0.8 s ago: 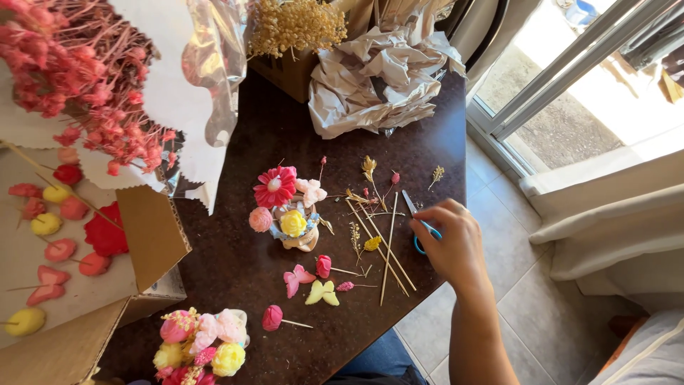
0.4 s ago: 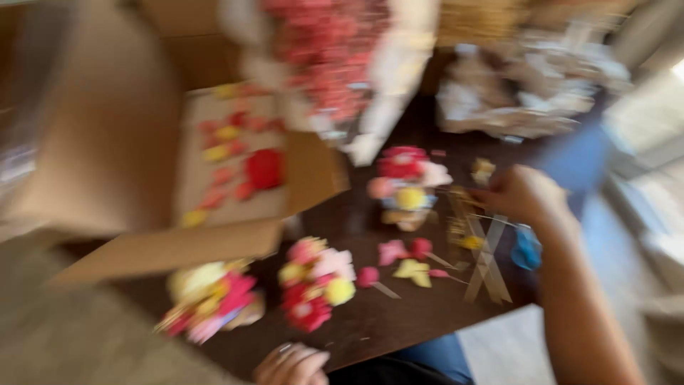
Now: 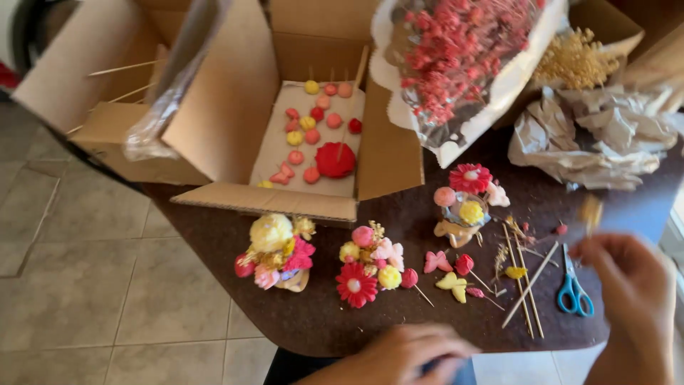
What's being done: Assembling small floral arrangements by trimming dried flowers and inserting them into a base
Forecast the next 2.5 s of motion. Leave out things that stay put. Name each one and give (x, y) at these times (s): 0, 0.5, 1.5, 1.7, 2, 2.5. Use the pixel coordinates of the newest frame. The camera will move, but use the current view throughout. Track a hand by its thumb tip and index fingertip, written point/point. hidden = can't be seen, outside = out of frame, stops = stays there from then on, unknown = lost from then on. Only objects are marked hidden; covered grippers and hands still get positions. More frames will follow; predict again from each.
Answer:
yellow dried flower sprig: (590, 213) (528, 288) (555, 299) (546, 324) (452, 332) (436, 314)
left hand: (453, 359)/(472, 348) (531, 302)/(526, 296) (546, 311)/(537, 310) (524, 324)/(518, 325) (411, 351)/(397, 346) (376, 305)/(338, 267)
right hand: (581, 250)/(578, 246) (527, 305)/(533, 295) (562, 288)/(568, 264) (536, 340)/(562, 309) (437, 340)/(467, 335) (428, 315)/(448, 316)

